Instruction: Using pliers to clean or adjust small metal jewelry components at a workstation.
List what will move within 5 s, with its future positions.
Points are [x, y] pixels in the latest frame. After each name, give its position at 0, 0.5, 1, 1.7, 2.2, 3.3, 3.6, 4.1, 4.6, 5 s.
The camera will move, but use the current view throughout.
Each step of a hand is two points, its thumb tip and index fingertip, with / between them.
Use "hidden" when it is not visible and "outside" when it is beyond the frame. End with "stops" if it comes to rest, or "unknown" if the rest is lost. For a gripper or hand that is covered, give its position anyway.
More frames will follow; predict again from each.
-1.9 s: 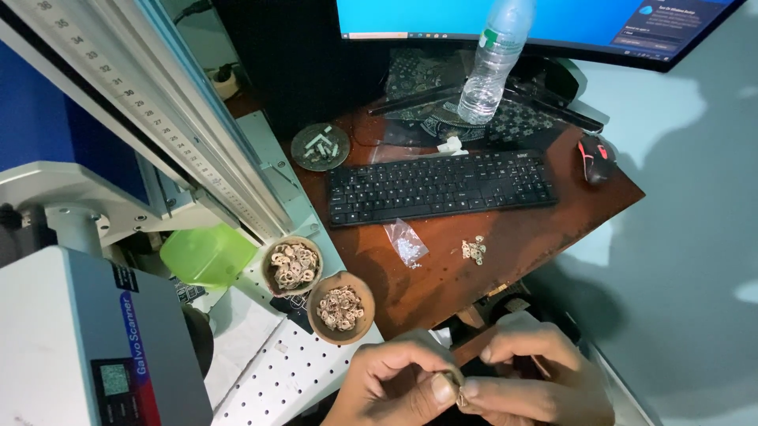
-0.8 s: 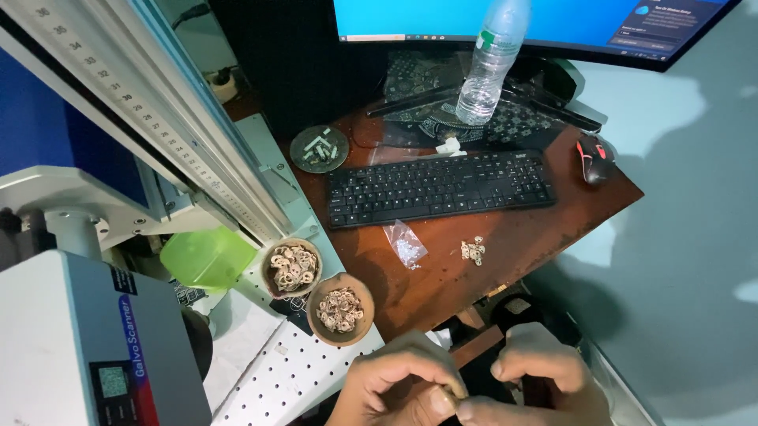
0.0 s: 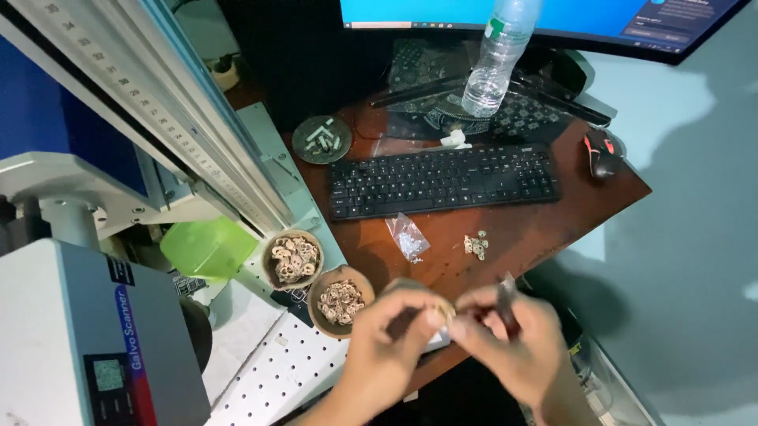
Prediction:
red-handled needle-nose pliers: [507, 308] [493, 273] [500, 278] [424, 286] [411, 279] [537, 390] [534, 391] [538, 392] [527, 348] [524, 324]
small rose-gold jewelry piece: [448, 314] [419, 255] [415, 262] [389, 225] [388, 249] [458, 355] [456, 354] [459, 360] [467, 362] [475, 356]
left hand: [443, 312]/[449, 311] [415, 246]/[420, 248] [403, 262]/[407, 266] [383, 228]/[386, 223] [382, 253]/[386, 246] [444, 340]/[462, 343] [440, 341]/[460, 341] [445, 370]/[464, 344] [450, 353]/[470, 356] [470, 340]/[477, 340]
right hand: [455, 324]/[455, 320] [467, 279]/[463, 284] [479, 286]/[466, 288] [418, 295]/[422, 294] [414, 295]/[423, 292] [470, 353]/[472, 346] [471, 351]/[470, 345] [471, 360]/[472, 346] [474, 355]/[482, 362] [481, 350]/[489, 370]

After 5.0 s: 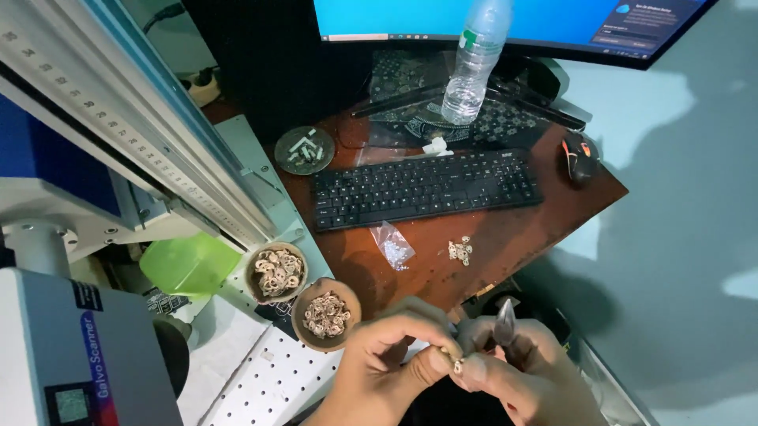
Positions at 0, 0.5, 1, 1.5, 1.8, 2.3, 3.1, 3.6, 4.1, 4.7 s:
red-handled needle-nose pliers: [506, 329] [489, 318] [494, 273] [519, 348] [525, 342] [520, 346] [512, 350] [516, 352] [517, 356] [532, 349]
small rose-gold jewelry piece: [457, 364] [448, 354] [428, 340] [442, 349] [444, 348] [444, 351] [437, 355] [438, 359] stops
left hand: [448, 351]/[456, 349] [437, 346]/[444, 348] [419, 332]/[421, 338] [433, 346]/[432, 339] [436, 344]/[437, 337] [442, 349]/[441, 339] [435, 349]/[427, 344] [437, 349]/[434, 348] [437, 353]/[435, 356] [436, 352]/[443, 351]
right hand: [465, 358]/[473, 377] [488, 317]/[455, 321] [506, 289]/[495, 301] [523, 356]/[536, 371] [532, 359]/[534, 358] [523, 358]/[543, 368] [517, 360]/[545, 370] [523, 360]/[550, 370] [524, 360]/[548, 365] [541, 355]/[563, 371]

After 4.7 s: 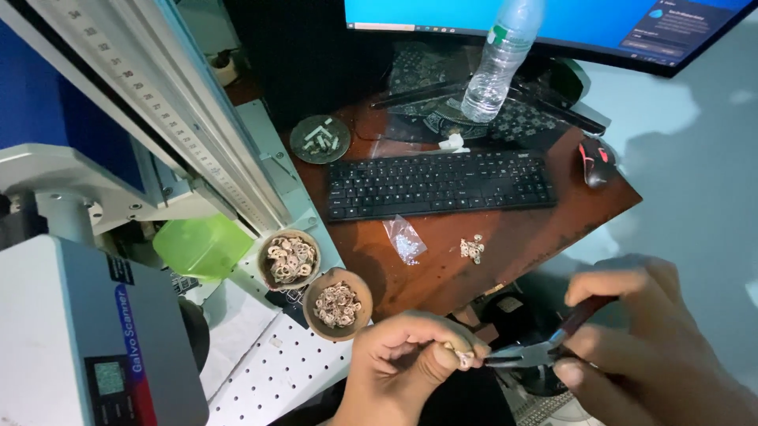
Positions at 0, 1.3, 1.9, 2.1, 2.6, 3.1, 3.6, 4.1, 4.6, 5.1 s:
red-handled needle-nose pliers: [550, 350] [543, 366] [544, 375] [544, 379] [541, 375] [541, 374] [541, 366] [529, 369] [491, 359] [492, 361]
small rose-gold jewelry piece: [464, 357] [480, 386] [480, 394] [480, 399] [475, 395] [472, 391] [473, 385] [471, 351] [461, 330] [465, 330]
left hand: [459, 347]/[465, 346] [474, 368]/[483, 365] [479, 376]/[483, 376] [481, 380]/[487, 385] [475, 374]/[481, 376] [471, 367]/[478, 374] [467, 362]/[475, 363] [463, 335]/[467, 336] [459, 325]/[459, 326] [459, 325]/[459, 325]
right hand: [560, 356]/[580, 373] [552, 367]/[576, 372] [564, 365]/[586, 376] [562, 363]/[587, 378] [557, 378]/[587, 382] [554, 377]/[579, 382] [554, 361]/[576, 376] [549, 367]/[511, 378] [496, 373]/[483, 368] [493, 373]/[479, 369]

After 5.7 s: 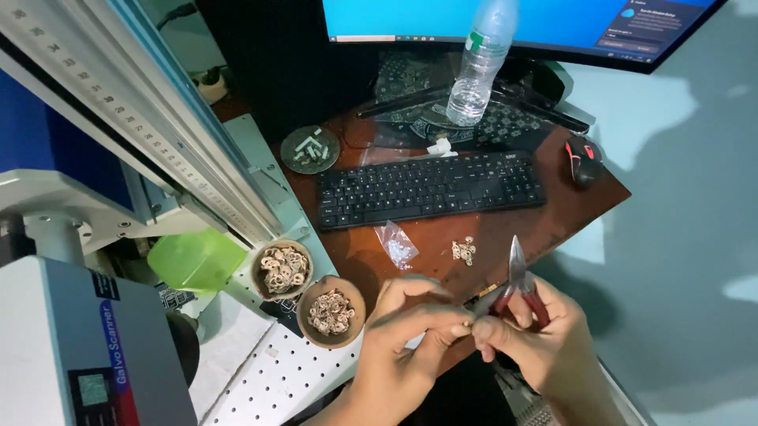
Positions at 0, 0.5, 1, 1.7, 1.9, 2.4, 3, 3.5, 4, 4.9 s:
red-handled needle-nose pliers: [519, 284] [484, 243] [485, 237] [426, 261] [417, 256] [428, 258] [500, 338] [516, 361] [512, 342] [538, 383]
small rose-gold jewelry piece: [469, 324] [473, 256] hidden hidden hidden hidden hidden hidden hidden hidden
small rose-gold jewelry piece: hidden hidden hidden hidden hidden [399, 325] [434, 343] [452, 371] [460, 369] [462, 361]
left hand: [460, 320]/[471, 318] [367, 284]/[377, 268] [345, 298]/[353, 300] [337, 315]/[349, 318] [350, 318]/[356, 305] [398, 329]/[398, 325] [430, 351]/[431, 348] [455, 387]/[455, 379] [454, 383]/[444, 362] [462, 369]/[459, 356]
right hand: [477, 318]/[528, 326] [475, 259]/[490, 264] [466, 251]/[486, 255] [420, 271]/[425, 275] [414, 266]/[417, 257] [426, 265]/[429, 264] [452, 352]/[459, 337] [458, 375]/[476, 370] [470, 369]/[484, 361] [467, 377]/[486, 336]

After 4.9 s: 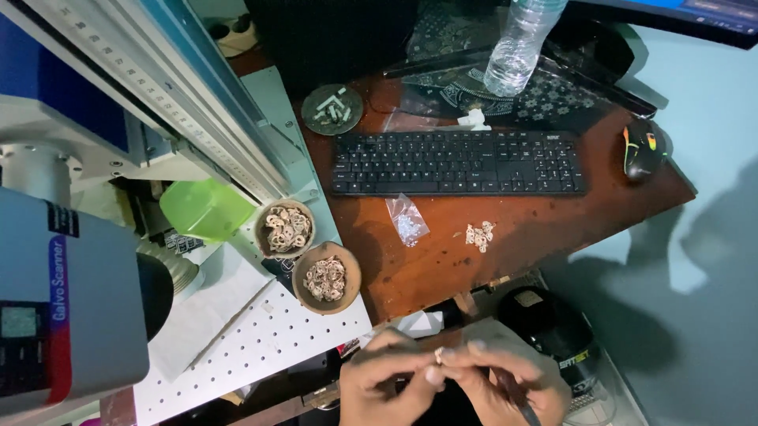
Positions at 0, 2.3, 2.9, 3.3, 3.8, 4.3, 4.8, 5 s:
red-handled needle-nose pliers: [516, 396] hidden [542, 318] [556, 301] [542, 298] [545, 304] [549, 309] [547, 302]
small rose-gold jewelry piece: [439, 355] [461, 404] [473, 343] [485, 330] [476, 331] [472, 334] [477, 338] [462, 333]
left hand: [440, 363]/[440, 348] [453, 397]/[463, 406] [478, 356]/[487, 345] [471, 335]/[494, 317] [458, 322]/[467, 315] [452, 321]/[466, 319] [463, 318]/[476, 336] [442, 321]/[461, 317]
right hand: [441, 373]/[467, 334] outside/[468, 381] [482, 340]/[481, 278] [494, 326]/[489, 267] [484, 335]/[484, 279] [483, 341]/[487, 289] [477, 343]/[495, 298] [473, 353]/[485, 294]

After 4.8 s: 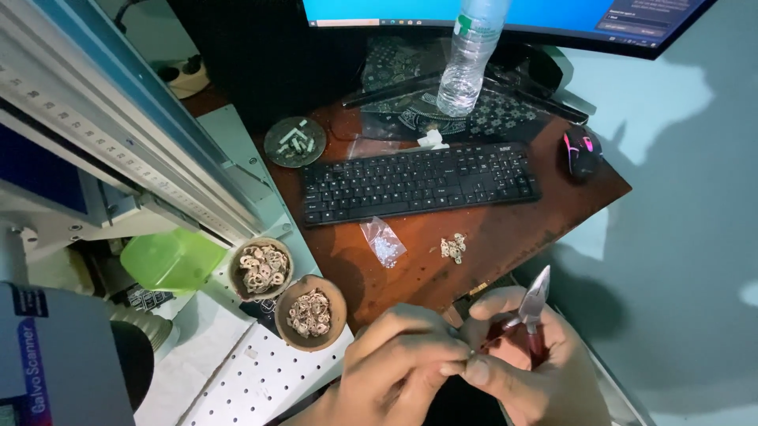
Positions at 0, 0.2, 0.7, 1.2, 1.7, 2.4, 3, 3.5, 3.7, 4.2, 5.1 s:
red-handled needle-nose pliers: [529, 316] [527, 311] [507, 344] [512, 355] [509, 362] [506, 374] [504, 373] [502, 371] [496, 364] [494, 344] [518, 335]
small rose-gold jewelry piece: [470, 356] [458, 356] [428, 344] [435, 363] [427, 369] [424, 374] [421, 371] [422, 375] [421, 370] [417, 350] [425, 354]
left hand: [457, 342]/[471, 357] [439, 348]/[455, 340] [406, 346]/[417, 339] [414, 360]/[424, 354] [402, 364]/[418, 360] [405, 375]/[413, 363] [400, 365]/[414, 364] [399, 374]/[413, 365] [395, 370]/[413, 363] [393, 350]/[412, 338] [410, 341]/[427, 337]
right hand: [470, 359]/[479, 313] [468, 371]/[471, 311] [500, 345]/[524, 368] [501, 361]/[530, 382] [499, 364]/[530, 377] [494, 374]/[529, 399] [491, 373]/[528, 407] [486, 372]/[522, 385] [486, 363]/[532, 390] [487, 347]/[528, 372] [517, 349]/[538, 351]

